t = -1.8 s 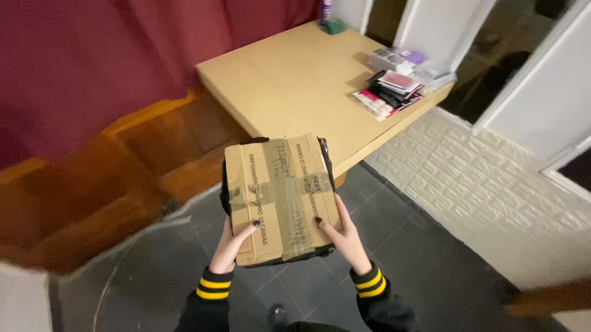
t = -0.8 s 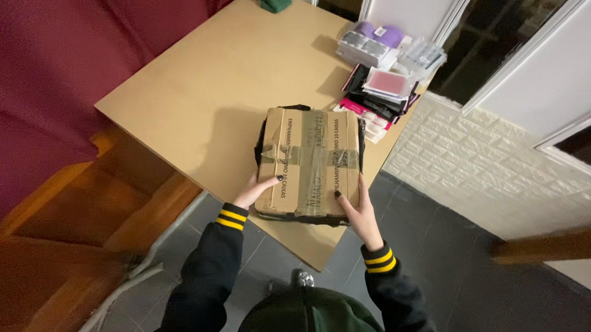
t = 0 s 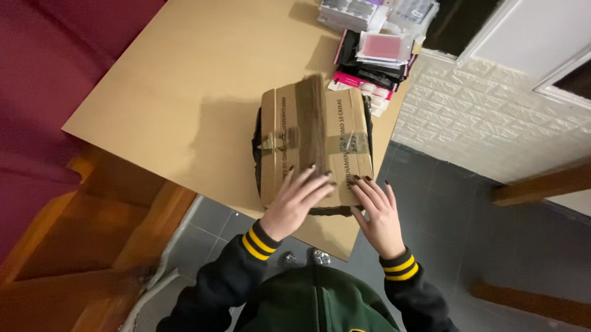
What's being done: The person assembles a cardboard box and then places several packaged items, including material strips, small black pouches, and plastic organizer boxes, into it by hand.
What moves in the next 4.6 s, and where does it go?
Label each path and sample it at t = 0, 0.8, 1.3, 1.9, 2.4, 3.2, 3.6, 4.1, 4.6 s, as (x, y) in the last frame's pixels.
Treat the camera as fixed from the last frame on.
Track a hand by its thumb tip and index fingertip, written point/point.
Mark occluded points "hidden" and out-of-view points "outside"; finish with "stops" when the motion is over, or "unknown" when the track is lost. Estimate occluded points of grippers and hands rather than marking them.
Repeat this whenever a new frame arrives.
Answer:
cardboard box: (314, 148) (310, 147) (312, 149) (311, 151) (310, 147) (309, 146) (309, 157) (307, 149) (302, 164)
left hand: (314, 197)/(334, 185) (244, 192)/(239, 169) (250, 191)/(245, 170) (258, 186)/(241, 156) (278, 177)/(261, 157) (247, 155)/(256, 154) (274, 218)/(272, 192) (242, 190)/(247, 186) (230, 172)/(232, 173)
right hand: (351, 208)/(353, 186) (390, 196)/(417, 179) (394, 194)/(458, 190) (373, 196)/(385, 170) (365, 200)/(358, 165) (356, 191)/(370, 138) (364, 222)/(340, 208) (371, 210)/(359, 182) (347, 144)/(342, 128)

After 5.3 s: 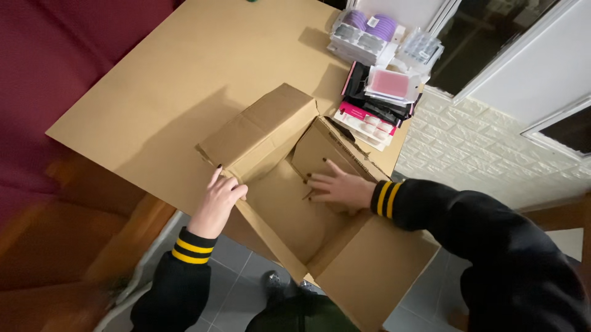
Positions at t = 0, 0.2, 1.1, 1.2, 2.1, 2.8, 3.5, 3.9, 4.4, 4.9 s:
cardboard box: (309, 198) (309, 197) (303, 185) (304, 185) (293, 169) (293, 174) (291, 163) stops
left hand: (237, 199)/(240, 199) (238, 197)/(240, 199) (216, 174)/(227, 169) (210, 177)/(230, 159) (231, 206)/(212, 167) (237, 242)/(236, 222) (221, 200)/(218, 173) (261, 223)/(250, 200) (501, 232)/(509, 224) (465, 129)/(458, 118)
right hand: (350, 197)/(313, 199) (351, 205)/(315, 203) (423, 164)/(423, 138) (417, 177)/(417, 157) (369, 192)/(366, 182) (356, 231)/(355, 205) (343, 239)/(353, 209) (378, 242)/(384, 206) (485, 206)/(475, 190) (481, 116)/(479, 108)

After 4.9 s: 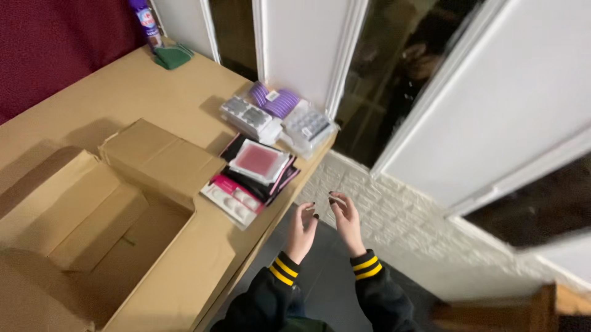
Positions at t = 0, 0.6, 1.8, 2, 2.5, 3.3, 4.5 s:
purple striped pack: (274, 99) (274, 99) (270, 81) (271, 64) (243, 103) outside (24, 321)
orange striped pack: hidden hidden (265, 51) (265, 26) (208, 71) (102, 191) (111, 250)
left hand: (315, 217)/(311, 203) (311, 135)/(299, 118) (284, 129)/(270, 116) (282, 106)/(262, 96) (245, 100)/(228, 108) outside outside
right hand: (332, 204)/(332, 195) (301, 89)/(301, 86) (270, 73)/(274, 69) (272, 54)/(276, 49) (247, 66)/(242, 75) (107, 166)/(101, 165) (124, 231)/(119, 210)

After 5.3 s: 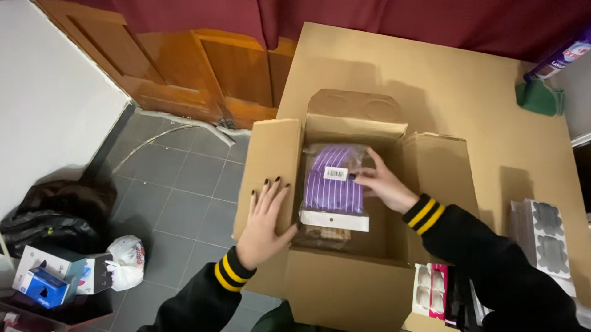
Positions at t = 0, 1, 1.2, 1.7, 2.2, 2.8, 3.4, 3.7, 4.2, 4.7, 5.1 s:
pink sheet packets: (502, 288) (502, 288) (502, 288) (502, 288) (502, 288) (507, 292) (524, 297) outside (555, 237) (562, 242) (562, 242)
black pouch with pink trim: (490, 250) (490, 250) (490, 250) (490, 250) (490, 250) (490, 250) (490, 250) (490, 250) (490, 250) (483, 287) (507, 304)
left hand: (297, 225)/(288, 186) (295, 230)/(295, 187) (293, 231)/(290, 189) (351, 251)/(360, 252) (509, 293)/(523, 279) (499, 307)/(498, 250) (507, 299)/(495, 263) (552, 264)/(524, 223) (527, 290)/(509, 256) (477, 266)/(492, 221) (476, 283)/(467, 253)
right hand: (355, 180)/(373, 150) (341, 190)/(339, 175) (360, 185)/(363, 168) (490, 275)/(483, 261) outside (554, 271)/(586, 253) (552, 310)/(543, 291) outside (570, 247)/outside outside outside

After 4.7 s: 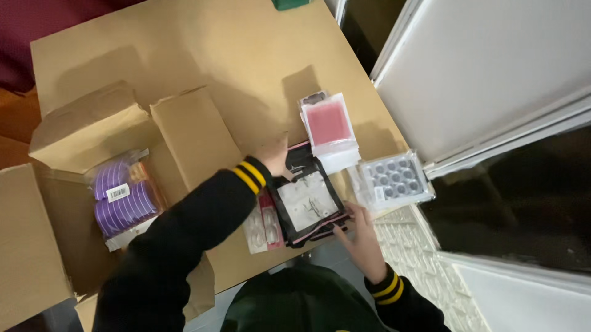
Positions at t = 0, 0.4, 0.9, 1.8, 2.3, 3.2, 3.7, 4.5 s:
black pouch with pink trim: (306, 196) (311, 202) (314, 215) (322, 197) (287, 180) (12, 223) outside (142, 168)
black pouch with pink trim: hidden hidden hidden (270, 201) (242, 218) outside outside outside
left hand: (293, 183)/(285, 137) (292, 200)/(288, 174) (299, 211)/(302, 185) (276, 157)/(281, 136) (159, 138)/(224, 144) outside outside outside
right hand: (334, 227)/(344, 204) (332, 228)/(339, 214) (326, 232)/(333, 229) (348, 219)/(350, 206) (338, 192)/(334, 189) (98, 206)/(99, 214) (1, 223)/(26, 204) (172, 176)/(173, 167)

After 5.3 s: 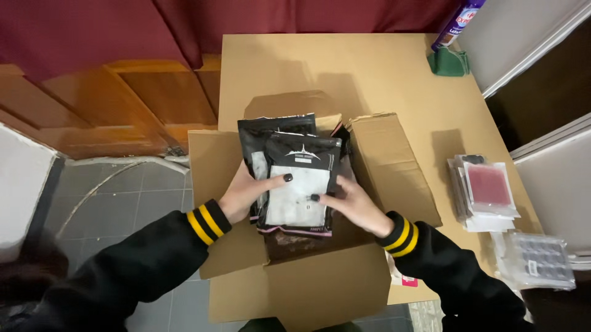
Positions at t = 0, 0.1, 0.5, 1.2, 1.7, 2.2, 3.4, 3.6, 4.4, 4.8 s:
black pouch with pink trim: (298, 186) (297, 183) (351, 159) (333, 171) (336, 166) stops
black pouch with pink trim: (259, 152) (253, 153) (257, 163) (277, 177) (301, 166) (320, 171) (336, 175) stops
left hand: (307, 171)/(270, 143) (297, 170)/(263, 142) (257, 155)/(243, 148) (280, 167)/(262, 160) (287, 177)/(276, 166) (301, 205)/(310, 176) (373, 246)/(384, 251) (430, 278)/(439, 280) (521, 260)/(483, 261) (540, 268)/(490, 257)
right hand: (308, 196)/(314, 181) (323, 189)/(324, 182) (370, 155)/(369, 152) (339, 172)/(340, 152) (315, 191)/(321, 168) (339, 185)/(335, 166) (458, 248)/(451, 243) (510, 274)/(515, 269) (582, 270)/(578, 274) (569, 278)/(561, 286)

